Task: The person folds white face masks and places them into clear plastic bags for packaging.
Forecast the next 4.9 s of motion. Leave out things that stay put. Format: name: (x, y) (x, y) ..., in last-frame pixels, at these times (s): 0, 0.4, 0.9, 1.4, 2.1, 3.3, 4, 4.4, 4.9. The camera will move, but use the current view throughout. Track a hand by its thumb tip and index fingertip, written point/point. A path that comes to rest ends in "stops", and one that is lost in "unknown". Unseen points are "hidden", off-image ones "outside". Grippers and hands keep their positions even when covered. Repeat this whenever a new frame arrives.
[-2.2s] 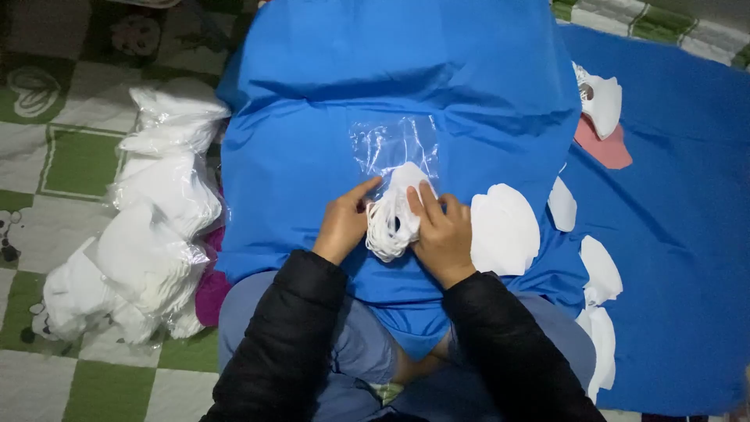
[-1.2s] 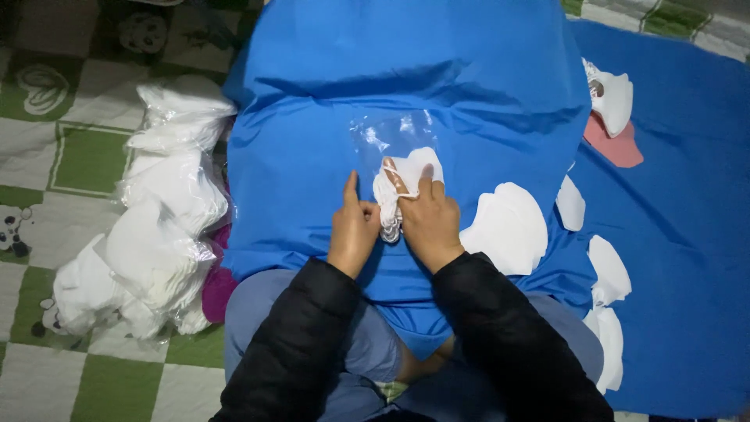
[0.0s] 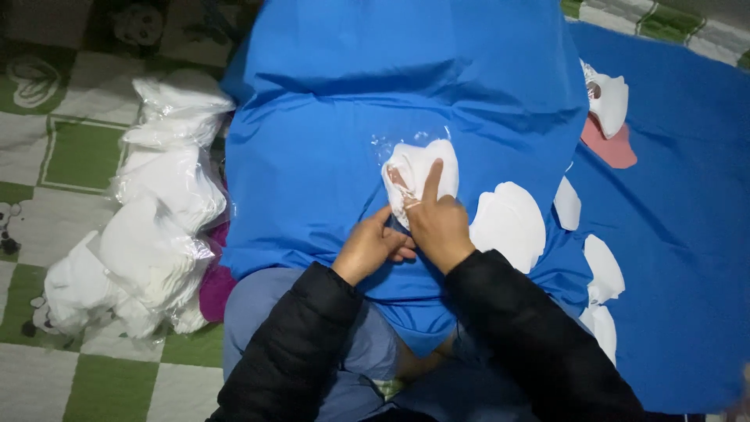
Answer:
stack of folded white masks: (420, 173) (417, 163) (413, 170) (418, 166) (415, 161) (415, 156) (418, 163) (417, 167) (427, 160)
clear plastic bag: (415, 171) (415, 169) (412, 175) (420, 172) (418, 166) (416, 161) (420, 168) (418, 174) (430, 163)
left hand: (401, 237)/(395, 203) (396, 232)/(383, 200) (384, 228)/(358, 181) (387, 204)/(394, 183) (397, 207)/(391, 178) (391, 192)/(396, 163) (391, 196)/(390, 201) (377, 240)/(386, 204) (390, 203)/(384, 199)
right hand: (419, 191)/(424, 189) (413, 196)/(392, 172) (435, 235)/(425, 218) (429, 218)/(415, 200) (419, 217)/(424, 173) (433, 201)/(424, 173) (428, 227)/(417, 201) (435, 234)/(424, 208) (443, 205)/(438, 201)

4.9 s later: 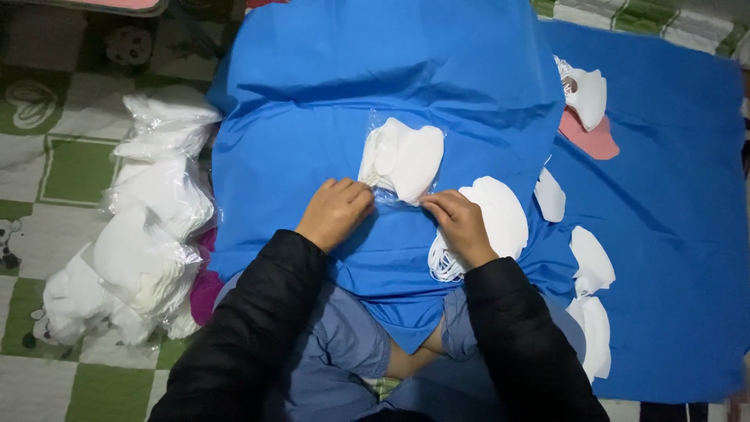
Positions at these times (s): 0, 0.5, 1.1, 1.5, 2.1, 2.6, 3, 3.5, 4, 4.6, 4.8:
stack of folded white masks: (402, 159) (394, 176) (400, 180) (388, 192) (178, 141) (177, 147) stops
clear plastic bag: (402, 162) (392, 177) (400, 181) (388, 193) (178, 142) (175, 148) stops
white face mask: hidden hidden hidden hidden hidden (474, 235) (474, 235) (476, 239) (399, 203) (390, 191) (392, 188)
left hand: (373, 204)/(366, 200) (362, 196)/(351, 202) (368, 202)/(355, 194) (353, 215)/(355, 192) (162, 161)/(170, 154) (303, 176)/(301, 143) (370, 190)/(383, 179) (392, 203)/(398, 190) (373, 190)/(369, 179) (347, 182)/(344, 173) (352, 183)/(342, 172)
right hand: (425, 205)/(420, 201) (417, 204)/(426, 199) (422, 210)/(431, 210) (423, 215)/(431, 216) (415, 207)/(409, 206) (523, 204)/(524, 193) (485, 232)/(492, 214) (485, 229)/(492, 225) (425, 206)/(433, 179) (413, 187)/(409, 172) (468, 164)/(467, 151)

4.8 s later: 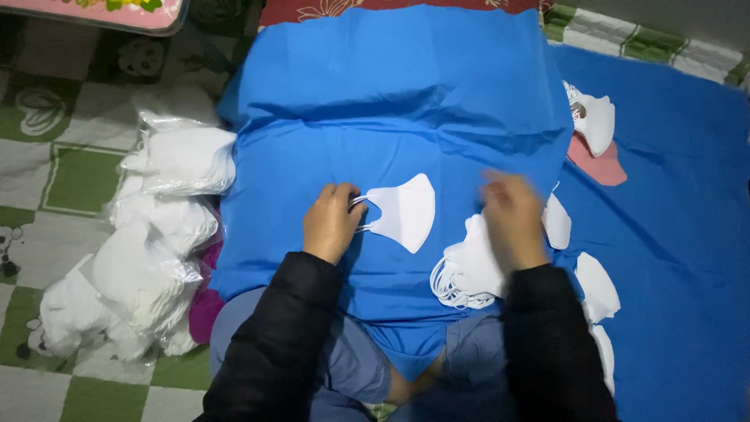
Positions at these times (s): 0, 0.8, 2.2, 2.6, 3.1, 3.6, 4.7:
small bunch of white masks: (594, 122) (617, 126) (477, 256) (477, 263) (477, 263) (477, 263) hidden
white face mask: hidden hidden hidden (483, 257) (483, 257) (484, 257) (456, 266)
left hand: (363, 207)/(354, 195) (370, 193)/(359, 180) (350, 205)/(338, 192) (371, 216)/(371, 201) (379, 218)/(380, 197) (382, 221)/(382, 199) (427, 266)/(434, 248)
right hand: (481, 193)/(480, 180) (603, 154)/(616, 156) (494, 276)/(524, 233) (488, 275)/(509, 248) (493, 272)/(507, 251) (495, 272)/(509, 248) (490, 261)/(500, 253)

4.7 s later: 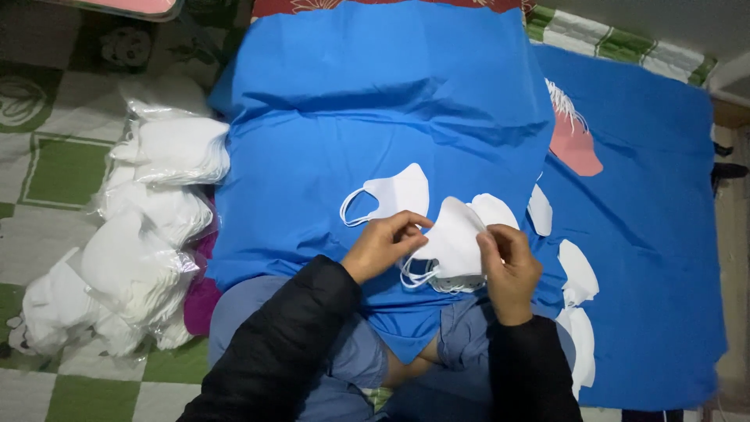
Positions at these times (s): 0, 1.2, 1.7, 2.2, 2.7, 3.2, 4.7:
white face mask: (452, 240) (401, 197) (404, 194) stops
white face mask: hidden hidden hidden hidden (470, 241) (471, 241) (438, 234)
left hand: (423, 243)/(429, 225) (356, 197)/(354, 181) (349, 197)/(348, 182) (352, 201)/(351, 184) (358, 186)/(358, 177) (360, 188)/(364, 181) (404, 230)/(405, 226)
right hand: (484, 234)/(493, 227) (427, 208)/(432, 180) (421, 206)/(416, 189) (429, 210)/(427, 190) (472, 251)/(493, 227) (472, 250)/(491, 238) (463, 243)/(470, 217)

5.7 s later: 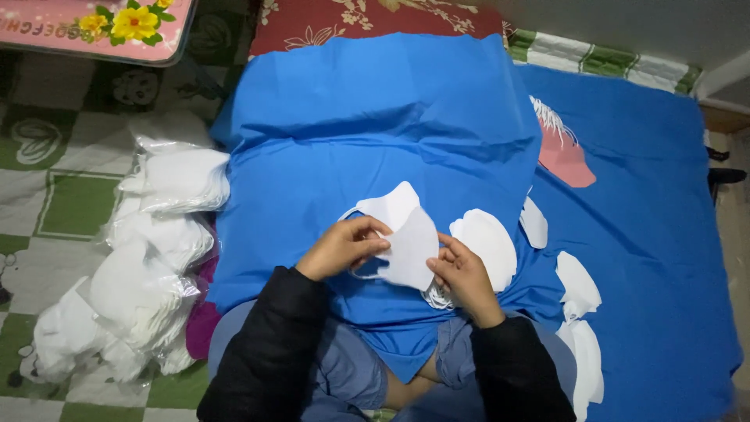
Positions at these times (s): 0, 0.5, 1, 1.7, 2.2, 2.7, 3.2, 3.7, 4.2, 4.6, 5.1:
white face mask: (409, 250) (397, 213) (395, 213) (395, 216) (392, 211) (392, 211) (392, 211) hidden hidden hidden hidden
white face mask: hidden hidden hidden hidden (474, 251) (471, 257) (417, 239) (397, 216) stops
left hand: (383, 246)/(386, 236) (355, 212)/(356, 199) (347, 215)/(351, 201) (346, 218)/(349, 207) (360, 211)/(360, 197) (374, 218)/(374, 206) (393, 242)/(392, 224) (354, 213)/(353, 204) (350, 218)/(354, 202) (361, 212)/(357, 194) (363, 209)/(364, 196)
right hand: (431, 263)/(433, 234) (421, 230)/(425, 205) (415, 228)/(418, 203) (417, 231)/(421, 204) (485, 261)/(499, 232) (477, 260)/(488, 250) (446, 244)/(446, 224) (423, 226)/(425, 202) (418, 224)/(417, 204) (445, 226)/(451, 201) (478, 253)/(497, 230)

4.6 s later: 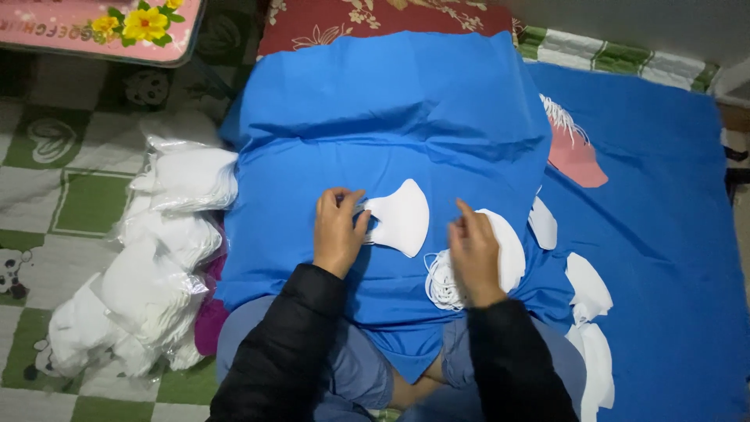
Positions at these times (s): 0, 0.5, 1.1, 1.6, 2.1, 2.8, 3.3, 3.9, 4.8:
white face mask: hidden (471, 252) (469, 271) (418, 244) (403, 220) (401, 211) stops
white face mask: hidden hidden hidden hidden hidden hidden (469, 256) (469, 254) (446, 260)
left hand: (366, 212)/(362, 194) (368, 209)/(369, 196) (410, 248)/(406, 206) (388, 226)/(389, 216) (359, 210)/(361, 201) (365, 215)/(364, 197) (375, 220)/(380, 208) (378, 221)/(384, 211) (418, 263)/(418, 250)
right hand: (451, 226)/(457, 201) (484, 253)/(504, 230) (496, 267)/(493, 256) (447, 235)/(453, 213) (429, 222)/(429, 203) (452, 221)/(449, 204) (480, 261)/(498, 234) (478, 258)/(498, 232) (464, 250)/(453, 243)

